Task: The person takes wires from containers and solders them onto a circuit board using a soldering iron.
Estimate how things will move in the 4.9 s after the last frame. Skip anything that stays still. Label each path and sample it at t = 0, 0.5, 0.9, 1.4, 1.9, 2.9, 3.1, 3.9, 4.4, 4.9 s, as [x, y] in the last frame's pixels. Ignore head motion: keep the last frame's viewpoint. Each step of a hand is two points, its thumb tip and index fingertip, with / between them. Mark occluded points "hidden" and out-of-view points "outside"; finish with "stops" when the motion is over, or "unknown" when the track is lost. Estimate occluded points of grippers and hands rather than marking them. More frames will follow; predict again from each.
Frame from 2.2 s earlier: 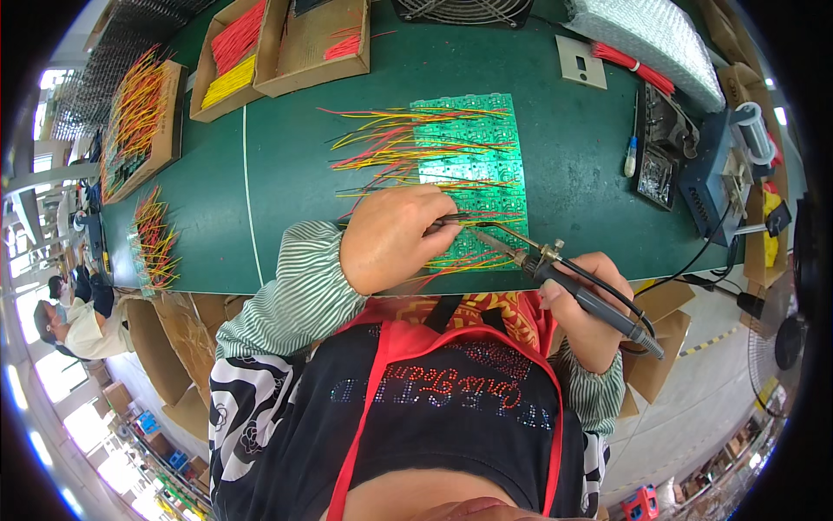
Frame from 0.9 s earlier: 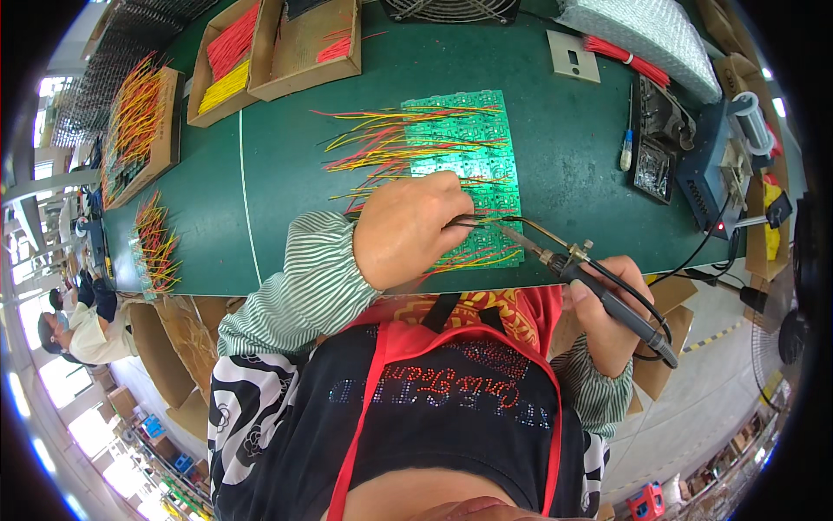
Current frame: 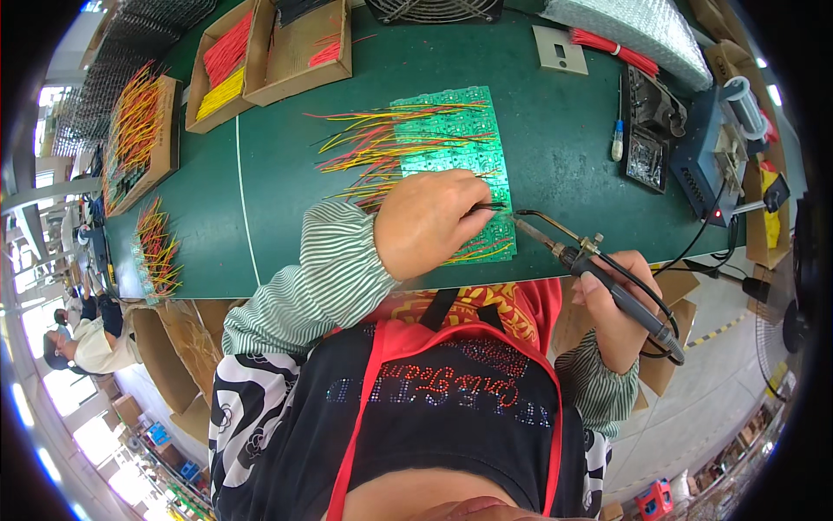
soldering iron with grey handle: [603, 280] [598, 276] [606, 285] [602, 298] [595, 316] [510, 265] [510, 265] [508, 270] [537, 281] [539, 316]
bunch of black wires: [482, 207] [485, 205] [484, 206] [370, 229] [377, 230] [388, 231] [381, 231] [393, 240] [400, 246] [401, 247]
left hand: [487, 219]/[477, 208] [489, 217]/[478, 207] [489, 216]/[480, 206] [374, 237]/[369, 227] [423, 266]/[420, 257] [402, 242]/[395, 229] [400, 243]/[396, 224] [422, 273]/[422, 262] [414, 256]/[406, 243] [415, 258]/[405, 246]
right hand: [584, 277]/[595, 267] [577, 277]/[589, 265] [589, 284]/[602, 274] [583, 300]/[597, 289] [576, 315]/[590, 300] [489, 268]/[511, 241] [482, 273]/[509, 242] [481, 273]/[508, 246] [514, 289]/[542, 267] [510, 315]/[525, 298]

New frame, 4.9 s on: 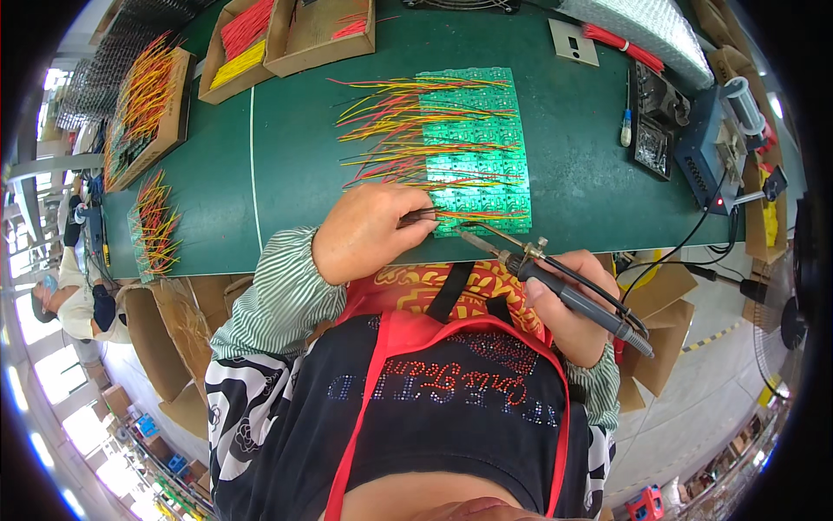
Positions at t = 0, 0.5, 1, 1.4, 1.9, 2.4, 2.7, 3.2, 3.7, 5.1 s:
soldering iron with grey handle: [557, 287] [554, 281] [575, 291] [578, 293] [573, 285] [587, 290] [593, 292] [594, 287] [599, 288] [613, 287]
bunch of black wires: [418, 216] [418, 217] [397, 207] [446, 222] [445, 218] [446, 218] [403, 153] [474, 215] [473, 215] [499, 217]
left hand: [432, 228]/[422, 216] [430, 229]/[419, 217] [405, 212]/[400, 200] [447, 227]/[440, 215] [458, 226]/[448, 215] [457, 226]/[447, 218] [418, 174]/[414, 171] [480, 224]/[472, 215] [479, 224]/[471, 215] [502, 224]/[494, 217]
right hand: [529, 285]/[543, 270] [526, 280]/[540, 268] [551, 291]/[566, 274] [556, 292]/[569, 277] [548, 280]/[561, 267] [564, 286]/[576, 271] [571, 291]/[584, 277] [572, 285]/[585, 271] [578, 289]/[592, 274] [594, 283]/[605, 273]

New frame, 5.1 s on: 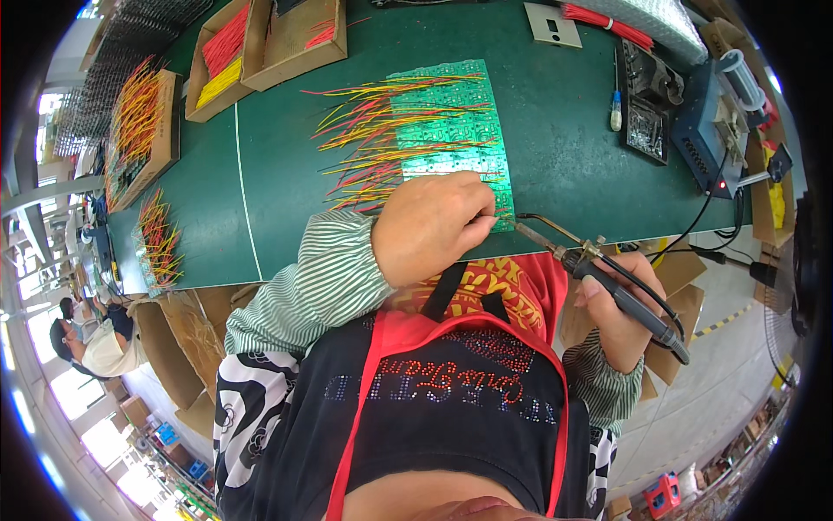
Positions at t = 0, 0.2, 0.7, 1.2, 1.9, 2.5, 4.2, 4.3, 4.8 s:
soldering iron with grey handle: [607, 284] [614, 282] [619, 243] [623, 209] [617, 197] [610, 186] [605, 179] stops
bunch of black wires: [482, 216] [482, 216] [291, 143] outside hidden hidden hidden hidden hidden
bunch of short red wires: hidden hidden hidden hidden hidden [329, 30] [314, 15] [313, 11] [308, 7]
left hand: [485, 223]/[478, 216] [486, 223]/[478, 216] [318, 150]/[311, 147] outside [325, 41]/[324, 39] [330, 37]/[322, 34] [322, 18]/[323, 23] [320, 14]/[322, 17] [317, 12]/[321, 12]
right hand: [586, 280]/[598, 269] [597, 277]/[608, 267] [611, 247]/[621, 235] [608, 202]/[616, 191] unknown

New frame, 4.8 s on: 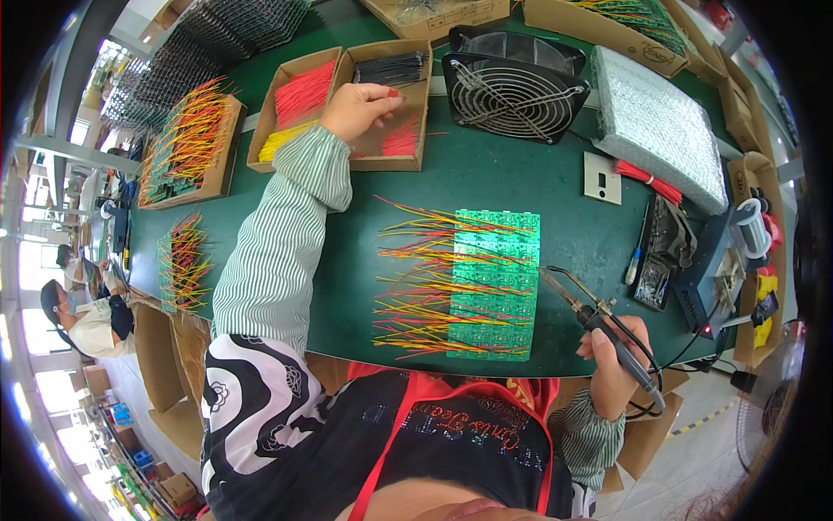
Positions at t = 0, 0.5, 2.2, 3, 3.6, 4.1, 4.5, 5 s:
soldering iron with grey handle: [607, 332] [607, 325] [558, 289] [571, 290] [582, 298] [576, 292] [594, 301] [593, 295]
bunch of short red wires: [391, 94] [438, 198] [446, 227] [447, 226] [468, 229] [469, 230] [469, 215] [491, 229]
left hand: [398, 103]/[401, 101] [436, 208]/[447, 209] [458, 235]/[447, 231] [457, 236]/[447, 231] [478, 237]/[469, 231] [478, 236]/[467, 232] [477, 226]/[469, 221] [499, 237]/[490, 231]
right hand: [597, 331]/[606, 322] [595, 320]/[604, 309] [534, 284]/[544, 274] [549, 286]/[560, 278] [559, 292]/[568, 282] [552, 286]/[561, 276] [572, 295]/[581, 285] [572, 290]/[580, 281]

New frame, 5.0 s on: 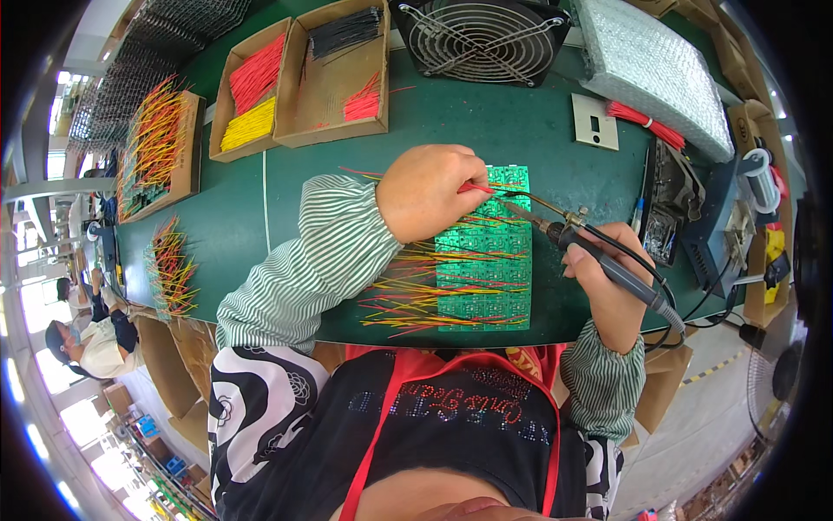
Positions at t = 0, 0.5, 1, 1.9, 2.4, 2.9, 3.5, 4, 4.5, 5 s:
soldering iron with grey handle: [596, 255] [603, 258] [619, 262] [619, 273] [568, 298] [552, 286] [573, 296] [574, 291] [581, 294] hidden
bunch of short red wires: [474, 188] [487, 188] [501, 188] [502, 188] [429, 229] [425, 227] [427, 220] [451, 226] [453, 226] [477, 224]
right hand: [571, 251]/[580, 240] [580, 254]/[589, 243] [599, 257]/[606, 247] [601, 268]/[609, 258] [544, 296]/[556, 280] [524, 284]/[536, 270] [545, 293]/[559, 280] [547, 285]/[559, 274] [555, 289]/[568, 278] unknown

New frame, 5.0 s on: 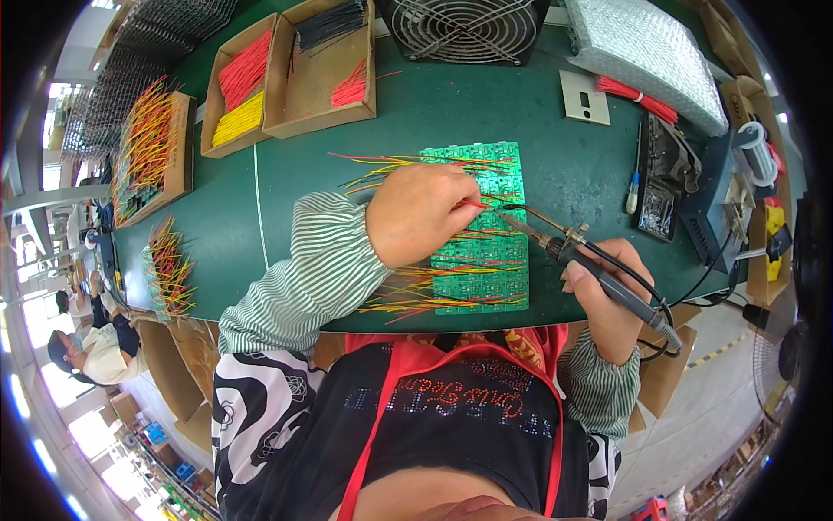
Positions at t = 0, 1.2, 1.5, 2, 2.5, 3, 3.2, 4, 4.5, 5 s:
soldering iron with grey handle: hidden [610, 273] [609, 271] [612, 293] [554, 304] [550, 299] [558, 303] [574, 307] stops
bunch of short red wires: [470, 203] [497, 201] [498, 201] [483, 194] [419, 243] [418, 243] [418, 244] [450, 239] stops
left hand: [477, 213]/[467, 205] [500, 210]/[490, 202] [498, 210]/[490, 201] [482, 207]/[477, 199] [430, 251]/[422, 243] [430, 251]/[420, 243] [428, 251]/[420, 244] [455, 247]/[444, 242] stops

